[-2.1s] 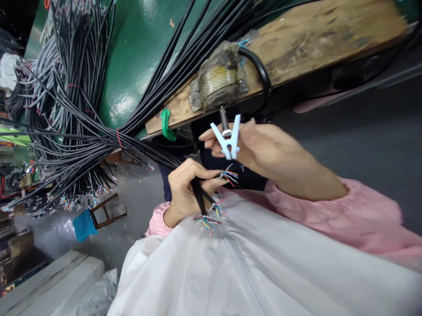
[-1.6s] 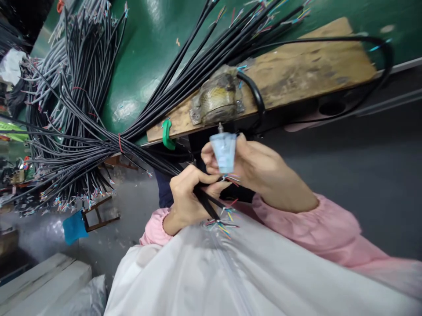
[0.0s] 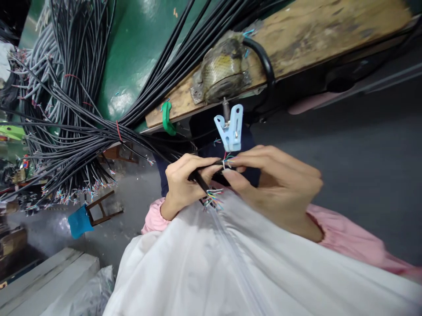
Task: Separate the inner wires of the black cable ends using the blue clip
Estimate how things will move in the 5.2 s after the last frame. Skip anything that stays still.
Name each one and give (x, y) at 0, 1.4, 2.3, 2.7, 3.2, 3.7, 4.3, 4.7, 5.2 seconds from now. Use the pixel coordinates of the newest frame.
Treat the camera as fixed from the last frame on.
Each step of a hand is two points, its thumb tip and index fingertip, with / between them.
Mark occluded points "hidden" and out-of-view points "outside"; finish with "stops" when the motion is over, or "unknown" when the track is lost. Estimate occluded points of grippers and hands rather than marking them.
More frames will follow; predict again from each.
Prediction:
bunch of black cables: (196, 175) (188, 180) (200, 173) (205, 168) (185, 171) (186, 177) (191, 180) (192, 183) (197, 189)
left hand: (228, 170)/(223, 162) (211, 176)/(216, 183) (245, 165)/(222, 169) (256, 154)/(228, 164) (184, 177)/(191, 169) (204, 174)/(198, 176) (212, 170)/(211, 176) (220, 186)/(218, 192) (225, 181)/(223, 176)
right hand: (221, 166)/(222, 171) (224, 161)/(221, 168) (232, 103)/(212, 127) (248, 107)/(209, 137) (218, 176)/(218, 185) (206, 170)/(204, 165) (218, 165)/(209, 168) (225, 171)/(213, 185) (231, 171)/(231, 185)

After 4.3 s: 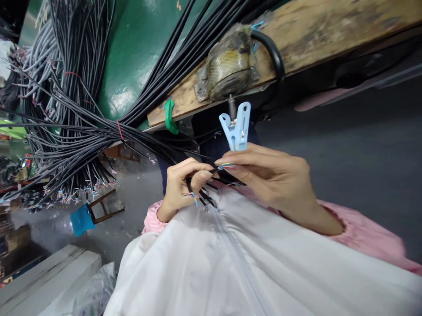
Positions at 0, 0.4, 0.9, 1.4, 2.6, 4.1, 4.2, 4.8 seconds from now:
bunch of black cables: (194, 180) (195, 184) (201, 190) (198, 186) (200, 168) (199, 180) stops
left hand: (216, 171)/(215, 176) (225, 187)/(222, 193) (230, 182)/(227, 177) (222, 179)/(226, 185) (247, 163)/(238, 162) (225, 171)/(229, 162) (221, 173)/(229, 174) (221, 178)/(227, 186)
right hand: (222, 166)/(213, 169) (230, 172)/(218, 186) (236, 171)/(236, 186) (223, 175)/(226, 178) (263, 98)/(227, 140) (216, 161)/(215, 170) (222, 159)/(218, 167) (228, 167)/(219, 174)

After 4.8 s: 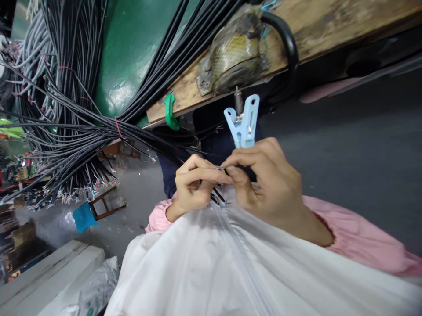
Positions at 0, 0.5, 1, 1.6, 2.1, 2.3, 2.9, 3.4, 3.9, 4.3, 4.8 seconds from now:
bunch of black cables: (202, 179) (203, 178) (203, 179) (214, 160) (211, 168) (208, 171) (194, 178) (193, 183) (189, 190) (183, 191) (193, 207)
bunch of black cables: hidden hidden hidden hidden hidden hidden (167, 47) (162, 59) (149, 17) (206, 52) (169, 175)
left hand: (225, 177)/(230, 185) (227, 173)/(216, 158) (241, 183)/(226, 178) (273, 152)/(231, 167) (261, 169)/(230, 169) (257, 178)/(240, 175) (185, 69)/(183, 55) (185, 75)/(174, 72) (171, 1)/(160, 29) (237, 44)/(217, 57) (199, 178)/(201, 171)
right hand: (232, 165)/(223, 173) (227, 161)/(218, 170) (261, 128)/(243, 138) (258, 93)/(217, 132) (267, 113)/(227, 134) (249, 135)/(224, 144) (189, 176)/(181, 151) (185, 184)/(175, 160) (182, 186)/(170, 166) (177, 188)/(166, 171) (168, 186)/(165, 179)

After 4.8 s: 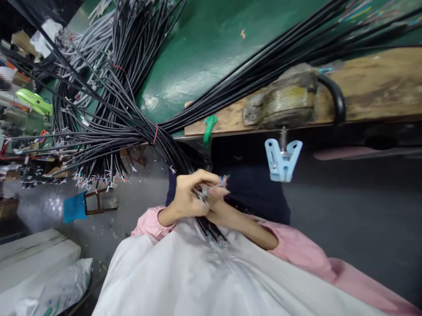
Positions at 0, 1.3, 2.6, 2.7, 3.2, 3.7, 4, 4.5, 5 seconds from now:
bunch of black cables: (203, 223) (242, 214) stops
bunch of black cables: (196, 184) (236, 191) (228, 184) (222, 181) (224, 180) (229, 183) (232, 183) (229, 184) (235, 187)
left hand: (232, 194)/(229, 189) (281, 192)/(262, 186) (276, 196)/(262, 192) (274, 195)/(254, 191) (273, 198)/(240, 190) (277, 200)/(241, 191) (273, 201)/(259, 191) (262, 190)/(248, 193) (281, 207)/(257, 194)
right hand: (181, 195)/(179, 188) (279, 182)/(266, 185) (274, 183)/(265, 189) (273, 178)/(267, 184) (262, 180)/(258, 183) (272, 181)/(267, 181) (282, 179)/(272, 187) (273, 186)/(270, 185) (308, 160)/(278, 172)

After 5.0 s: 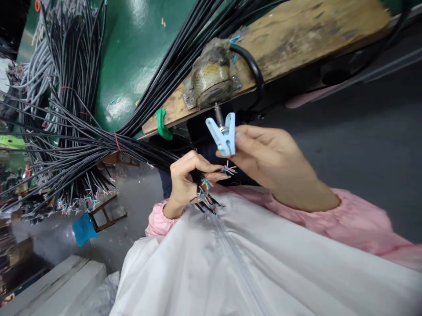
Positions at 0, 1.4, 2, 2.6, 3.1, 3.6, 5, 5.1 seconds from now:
bunch of black cables: (196, 176) (182, 175) (190, 177) (194, 175) (195, 177) (188, 175) (200, 172) (201, 172)
left hand: (231, 185)/(218, 175) (205, 174)/(206, 168) (221, 173)/(213, 167) (229, 168)/(217, 167) (230, 187)/(226, 178) (226, 179)/(211, 177) (239, 168)/(215, 167) (238, 162)/(218, 167)
right hand: (230, 140)/(224, 152) (208, 173)/(209, 179) (213, 165)/(212, 172) (225, 160)/(221, 160) (229, 165)/(232, 175) (218, 164)/(220, 166) (229, 104)/(211, 135) (231, 105)/(211, 139)

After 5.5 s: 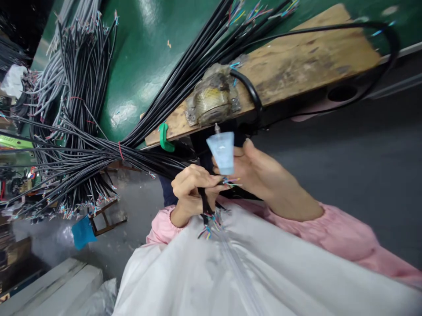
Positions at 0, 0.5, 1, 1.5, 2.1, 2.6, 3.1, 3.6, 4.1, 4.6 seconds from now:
bunch of black cables: (201, 190) (174, 186) (191, 189) (189, 191) (189, 199) (188, 197) (191, 196) (191, 192) (195, 193) (199, 185)
left hand: (238, 195)/(220, 186) (190, 195)/(199, 189) (213, 192)/(219, 187) (219, 196)/(214, 191) (221, 214)/(220, 191) (212, 204)/(214, 205) (221, 204)/(221, 195) (222, 194)/(217, 194) (228, 199)/(218, 195) (236, 185)/(218, 186)
right hand: (242, 141)/(218, 163) (207, 191)/(209, 197) (195, 194)/(196, 198) (209, 186)/(212, 184) (226, 202)/(230, 209) (221, 187)/(216, 189) (224, 190)/(219, 199) (220, 181)/(213, 188) (235, 167)/(230, 169) (228, 138)/(208, 161)

